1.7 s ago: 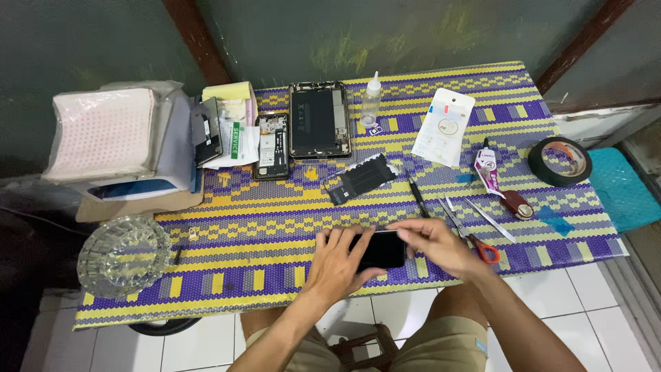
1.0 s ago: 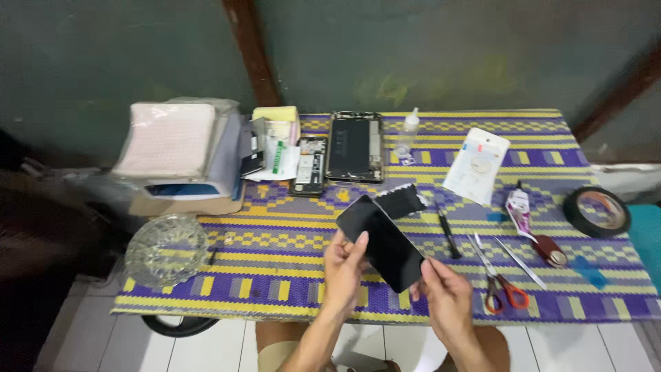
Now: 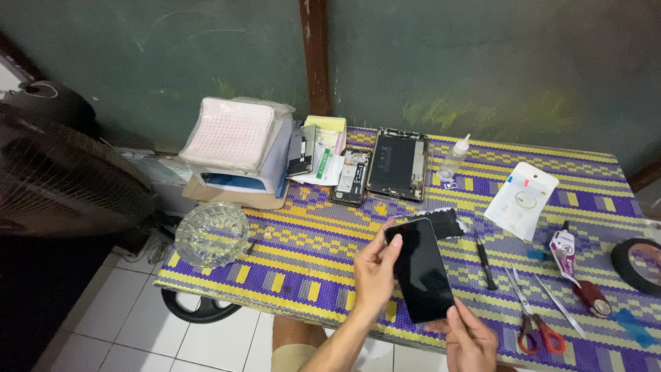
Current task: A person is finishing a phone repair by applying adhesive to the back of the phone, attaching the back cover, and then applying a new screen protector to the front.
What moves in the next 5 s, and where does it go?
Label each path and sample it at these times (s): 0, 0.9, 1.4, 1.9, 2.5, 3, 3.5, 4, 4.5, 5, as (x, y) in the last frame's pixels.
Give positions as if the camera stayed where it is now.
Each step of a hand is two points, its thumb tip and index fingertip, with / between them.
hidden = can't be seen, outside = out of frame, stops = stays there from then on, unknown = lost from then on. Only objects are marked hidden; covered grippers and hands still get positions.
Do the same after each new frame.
smartphone with open back: (419, 270) (431, 273) (430, 273) (426, 272) (419, 261) (394, 268) (398, 266) (401, 276) (405, 270) (410, 268)
left hand: (399, 246)/(396, 224) (403, 247)/(411, 226) (404, 241)/(410, 228) (404, 232)/(406, 231) (442, 257)/(394, 224) (409, 273)/(411, 252) (407, 266)/(389, 218) (392, 262)/(406, 256) (412, 256)/(437, 245) (420, 258)/(443, 249)
right hand: (452, 318)/(454, 301) (455, 320)/(462, 305) (453, 322)/(460, 306) (448, 320)/(456, 306) (443, 321)/(441, 300) (427, 310)/(415, 305) (422, 318)/(441, 287) (428, 319)/(420, 310) (423, 308)/(412, 293) (428, 303)/(416, 302)

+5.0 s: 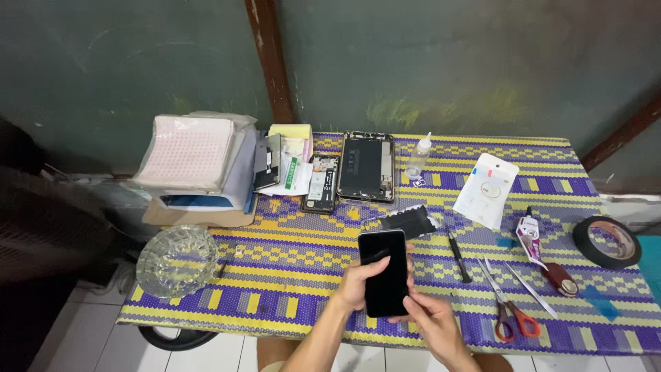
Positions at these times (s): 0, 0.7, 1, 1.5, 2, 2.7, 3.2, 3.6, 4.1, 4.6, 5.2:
smartphone with open back: (384, 274) (385, 266) (380, 260) (380, 259) (382, 260) (373, 266) (380, 264) (381, 268) (380, 262) (382, 264) (396, 266)
left hand: (390, 265)/(413, 252) (387, 242)/(405, 235) (381, 238)/(399, 229) (383, 237)/(401, 226) (381, 239)/(399, 224) (377, 258)/(392, 235) (387, 260)/(397, 246) (370, 249)/(392, 242) (352, 237)/(391, 237) (352, 241)/(397, 239) (379, 240)/(399, 227)
right hand: (406, 306)/(394, 306) (416, 298)/(399, 299) (416, 307)/(419, 298) (405, 321)/(414, 324) (397, 330)/(401, 314) (417, 308)/(412, 290) (423, 306)/(420, 291) (421, 300)/(416, 298) (419, 308)/(419, 290) (420, 310)/(421, 292) (429, 301)/(424, 294)

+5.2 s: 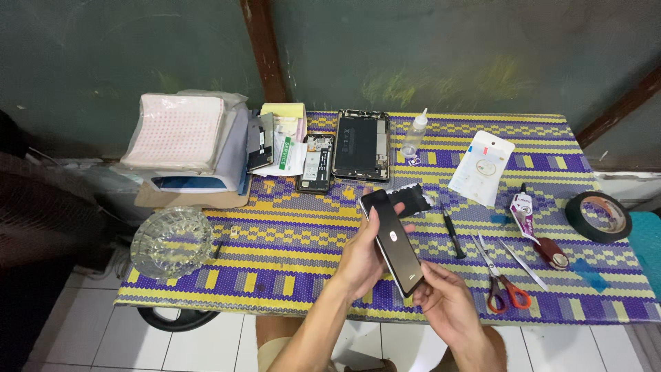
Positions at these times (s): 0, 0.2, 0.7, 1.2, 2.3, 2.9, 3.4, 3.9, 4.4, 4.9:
smartphone with open back: (391, 242) (392, 241) (388, 238) (383, 241) (404, 252) (414, 258) (411, 257) (413, 259) (413, 258) (418, 255)
left hand: (374, 216)/(394, 203) (374, 215)/(398, 209) (362, 209)/(409, 219) (379, 234)/(373, 217) (410, 250)/(399, 218) (421, 262)/(419, 228) (420, 261)/(418, 226) (421, 266)/(420, 226) (422, 265)/(422, 225) (422, 265)/(428, 222)
right hand: (424, 275)/(419, 269) (425, 274)/(419, 269) (419, 281)/(419, 263) (414, 270)/(422, 294) (430, 228)/(428, 213) (422, 238)/(444, 242) (427, 240)/(430, 238) (439, 247)/(431, 236) (437, 248)/(431, 233) (433, 242)/(428, 237)

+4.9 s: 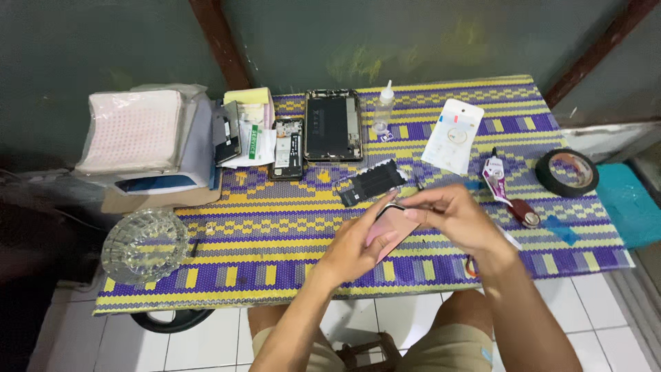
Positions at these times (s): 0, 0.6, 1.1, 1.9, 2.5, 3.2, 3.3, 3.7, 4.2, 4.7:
smartphone with open back: (390, 231) (392, 234) (384, 240) (372, 231) (372, 230) (373, 228) (375, 232) (378, 234) (381, 244) (384, 239)
left hand: (394, 241)/(396, 197) (394, 248)/(396, 202) (393, 248)/(393, 198) (365, 234)/(359, 217) (362, 233)/(358, 217) (367, 231)/(360, 215) (368, 235)/(363, 220) (372, 238)/(371, 222) (375, 246)/(377, 227) (385, 242)/(385, 223)
right hand: (404, 216)/(399, 212) (392, 213)/(397, 217) (396, 211)/(390, 211) (401, 230)/(407, 229) (411, 234)/(397, 220) (399, 226)/(396, 211) (393, 232)/(394, 217) (399, 234)/(398, 220) (394, 241)/(386, 214) (382, 233)/(377, 214)

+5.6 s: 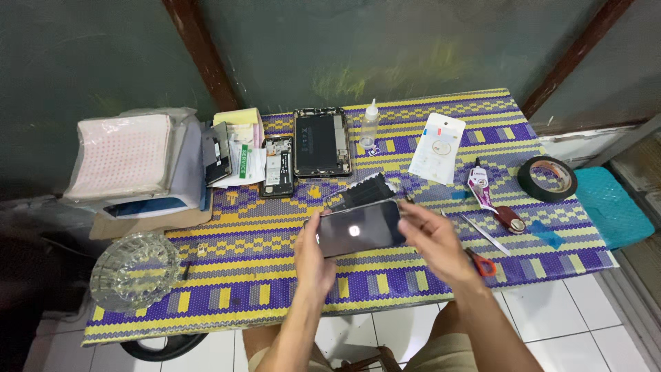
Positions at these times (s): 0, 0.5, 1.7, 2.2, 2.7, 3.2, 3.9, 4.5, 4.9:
smartphone with open back: (360, 228) (367, 227) (369, 230) (370, 233) (368, 231) (369, 229) (324, 228) (346, 236) (337, 244)
left hand: (318, 215)/(329, 218) (337, 217)/(318, 208) (356, 255)/(367, 205) (351, 258)/(375, 217) (349, 258)/(376, 215) (350, 257)/(375, 208) (340, 243)/(342, 209) (350, 253)/(380, 229) (341, 255)/(366, 229)
right hand: (404, 231)/(400, 211) (400, 228)/(398, 216) (395, 214)/(393, 207) (397, 215)/(394, 210) (398, 216)/(394, 209) (394, 213)/(391, 205) (452, 208)/(449, 197) (488, 162)/(494, 171) (474, 151)/(487, 147)

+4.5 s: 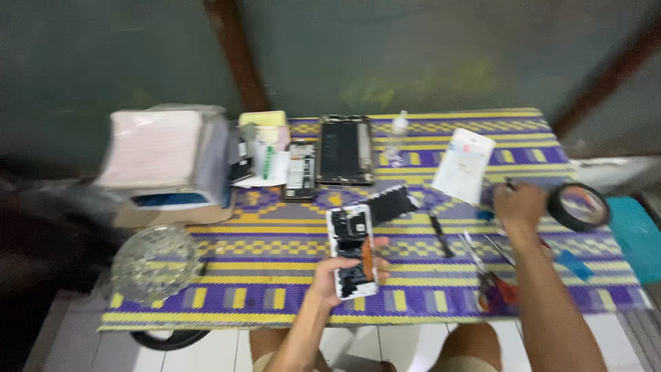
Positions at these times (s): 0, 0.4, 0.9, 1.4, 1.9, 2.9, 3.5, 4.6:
smartphone with open back: (352, 251) (343, 258) (335, 261) (335, 247) (334, 246) (330, 242) (365, 276) (364, 277)
white and purple glue tube: hidden hidden hidden hidden hidden (466, 251) (400, 267) (399, 269)
white packet with green stripe: (268, 164) (268, 164) (268, 164) (268, 164) (254, 167) (271, 163) stops
left hand: (356, 268)/(387, 246) (347, 270)/(373, 245) (336, 271)/(364, 238) (337, 253)/(350, 251) (337, 254)/(354, 242) (336, 255)/(354, 223) (370, 291)/(396, 272) (367, 294)/(397, 272)
right hand: (498, 186)/(503, 194) (485, 174)/(497, 170) (366, 211)/(363, 217) (258, 143)/(239, 147) (257, 146)/(253, 143) (472, 221)/(468, 220) (403, 244)/(423, 255) (452, 224)/(448, 223)

